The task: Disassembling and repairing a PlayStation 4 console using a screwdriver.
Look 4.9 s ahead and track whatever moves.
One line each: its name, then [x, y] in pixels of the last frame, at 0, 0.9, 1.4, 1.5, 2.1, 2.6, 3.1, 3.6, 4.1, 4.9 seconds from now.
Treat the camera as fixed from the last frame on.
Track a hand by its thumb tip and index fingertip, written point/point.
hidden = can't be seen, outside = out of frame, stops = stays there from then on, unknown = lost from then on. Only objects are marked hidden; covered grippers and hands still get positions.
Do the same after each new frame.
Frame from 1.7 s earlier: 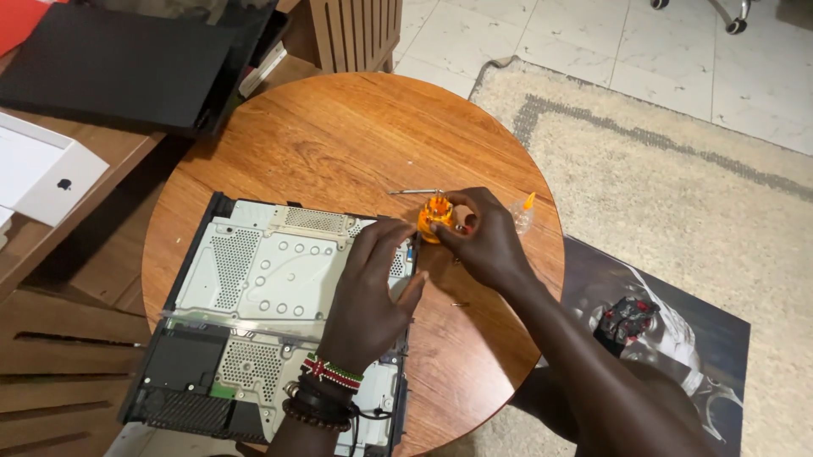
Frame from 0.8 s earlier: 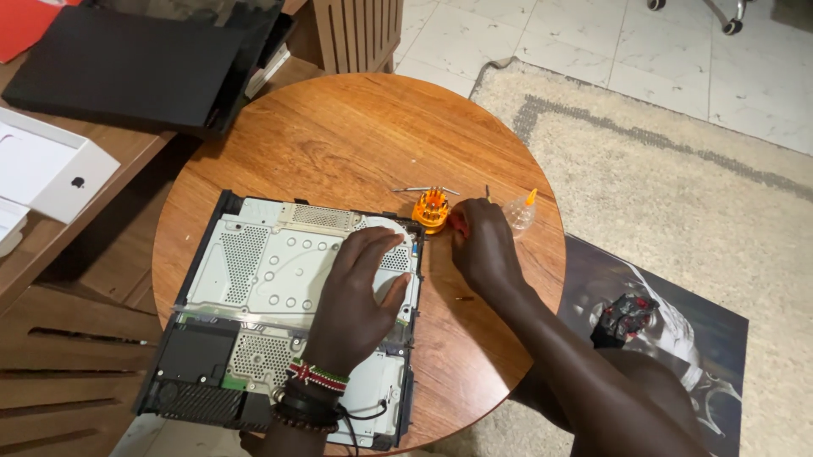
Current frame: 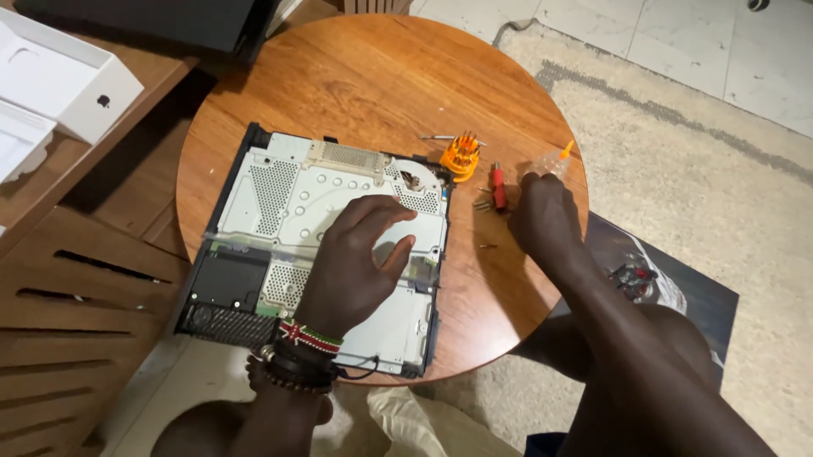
small yellow screwdriver: hidden [457, 343] [480, 288] [490, 288] [462, 257] [463, 254] [458, 248] [461, 248] [531, 212] [511, 210]
left hand: [410, 242]/[412, 215] [458, 302]/[463, 284] [394, 256]/[408, 244] [393, 265]/[405, 245] [403, 273]/[409, 249] [404, 273]/[410, 247] [406, 275]/[410, 246] [406, 274]/[408, 244] [427, 279]/[434, 264] [461, 252]/[469, 232]
right hand: [519, 209]/[527, 194] [449, 336]/[468, 314] [483, 301]/[497, 289] [481, 289]/[482, 268] [455, 268]/[458, 258] [444, 265]/[455, 273] [437, 253]/[464, 275] [437, 261]/[461, 268] [517, 215]/[517, 202] [505, 217]/[504, 199]

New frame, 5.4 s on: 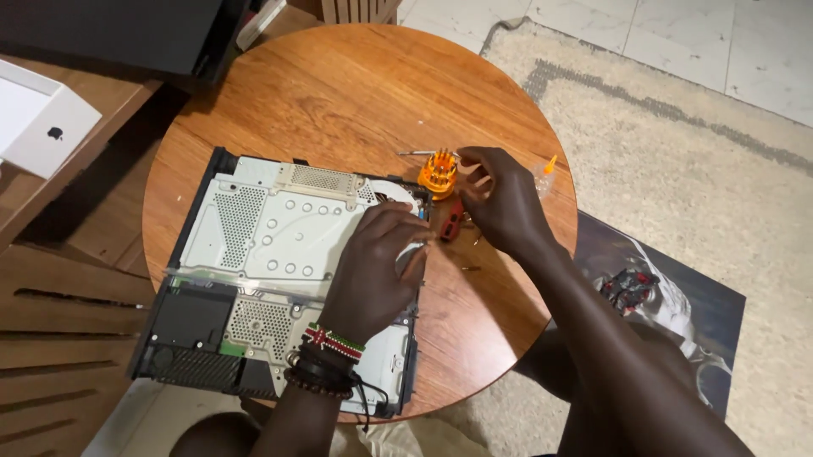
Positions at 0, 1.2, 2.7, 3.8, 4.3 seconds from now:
orange screwdriver bit holder: [440, 174] [445, 190] [425, 209] [441, 173] [443, 168]
left hand: [421, 255]/[430, 239] [432, 230]/[415, 179] [435, 236]/[422, 174] [448, 196]/[435, 140] [453, 184]/[441, 151]
right hand: [462, 187]/[468, 157] [447, 211]/[456, 160] [449, 221]/[452, 205] [465, 181]/[460, 167] [459, 183]/[459, 178]

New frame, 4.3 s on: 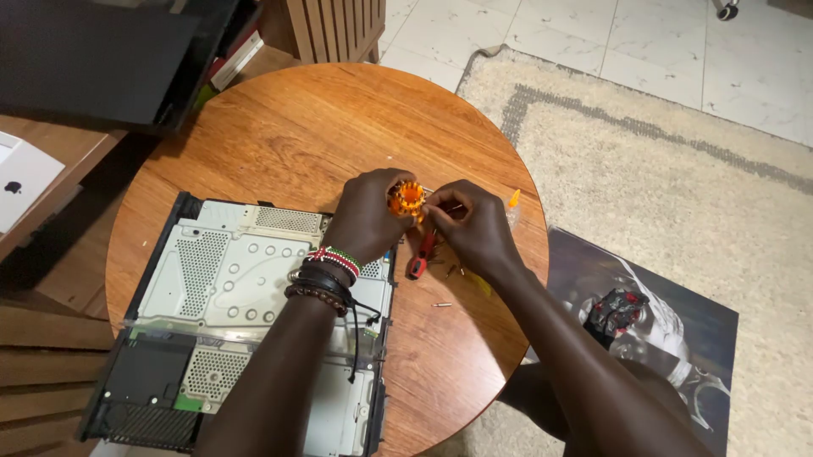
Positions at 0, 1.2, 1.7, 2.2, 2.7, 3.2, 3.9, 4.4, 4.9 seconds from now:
red and black screwdriver handle: [420, 255] [420, 255] [417, 261] [485, 208] [516, 218] [500, 235] [503, 230] [471, 241] [468, 241]
left hand: [422, 212]/[408, 179] [413, 216]/[408, 190] [402, 222]/[388, 156] [417, 252]/[424, 246] [420, 263]/[425, 260] [441, 277]/[434, 265] [433, 264]/[427, 256] [423, 267]/[412, 251] [427, 264]/[416, 255]
right hand: [431, 210]/[431, 204] [421, 213]/[431, 206] [433, 268]/[409, 254] [487, 213]/[502, 176] [504, 220]/[518, 187] [484, 248]/[491, 216] [496, 229]/[500, 208] [486, 236]/[483, 214] [484, 236]/[472, 216]

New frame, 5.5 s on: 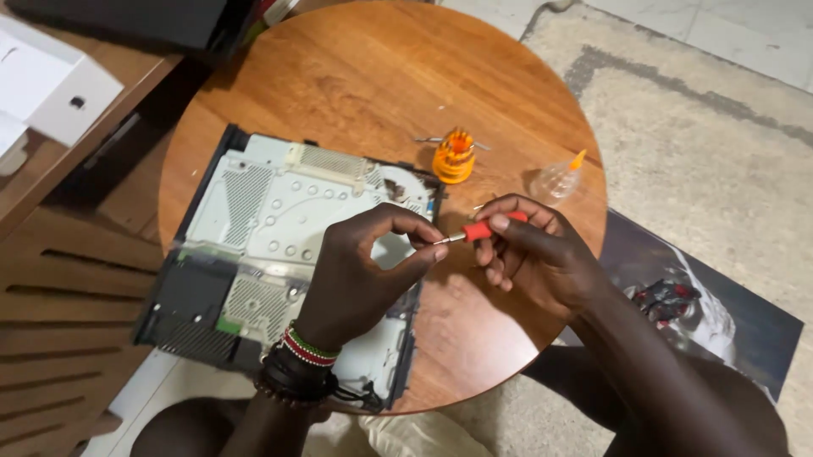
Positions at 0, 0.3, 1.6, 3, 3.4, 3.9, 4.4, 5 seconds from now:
red and black screwdriver handle: [492, 227] [476, 232] [544, 215] [465, 262] hidden hidden hidden hidden
small metal screwdriver bit: [480, 264] [480, 264] [480, 264] [409, 274] hidden hidden hidden hidden
small metal screwdriver bit: [441, 241] [420, 251] hidden hidden hidden hidden hidden hidden
left hand: [436, 249]/[425, 239] [419, 257]/[409, 247] [462, 256]/[470, 258] [402, 294]/[398, 286] [360, 254]/[358, 246] [356, 249]/[358, 237] [358, 247]/[360, 236] [356, 242]/[360, 230]
right hand: [504, 224]/[486, 221] [486, 235]/[472, 223] [549, 187]/[537, 188] [422, 275]/[421, 268] [429, 294]/[427, 282] [427, 297]/[429, 279] [433, 294]/[433, 278] [434, 294]/[421, 279]

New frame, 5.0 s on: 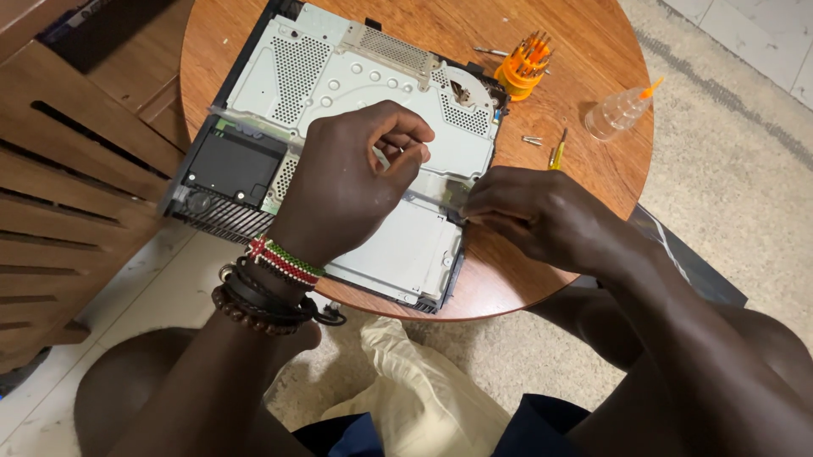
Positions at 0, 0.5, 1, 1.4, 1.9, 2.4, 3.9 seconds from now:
red and black screwdriver handle: hidden hidden [534, 180] [536, 165] [528, 163] [531, 161] [529, 199]
small metal screwdriver bit: hidden hidden [474, 180] [492, 184] [481, 179] [477, 174] [481, 218]
left hand: [425, 149]/[426, 139] [411, 144]/[411, 134] [480, 205]/[472, 181] [480, 189]/[472, 188] [472, 181]/[467, 182] [465, 180]/[459, 181] [467, 226]/[466, 222]
right hand: [480, 228]/[466, 211] [473, 227]/[471, 210] [489, 171]/[491, 184] [552, 155]/[553, 132] [551, 154]/[556, 142] [556, 149]/[564, 139] [504, 191]/[505, 210]

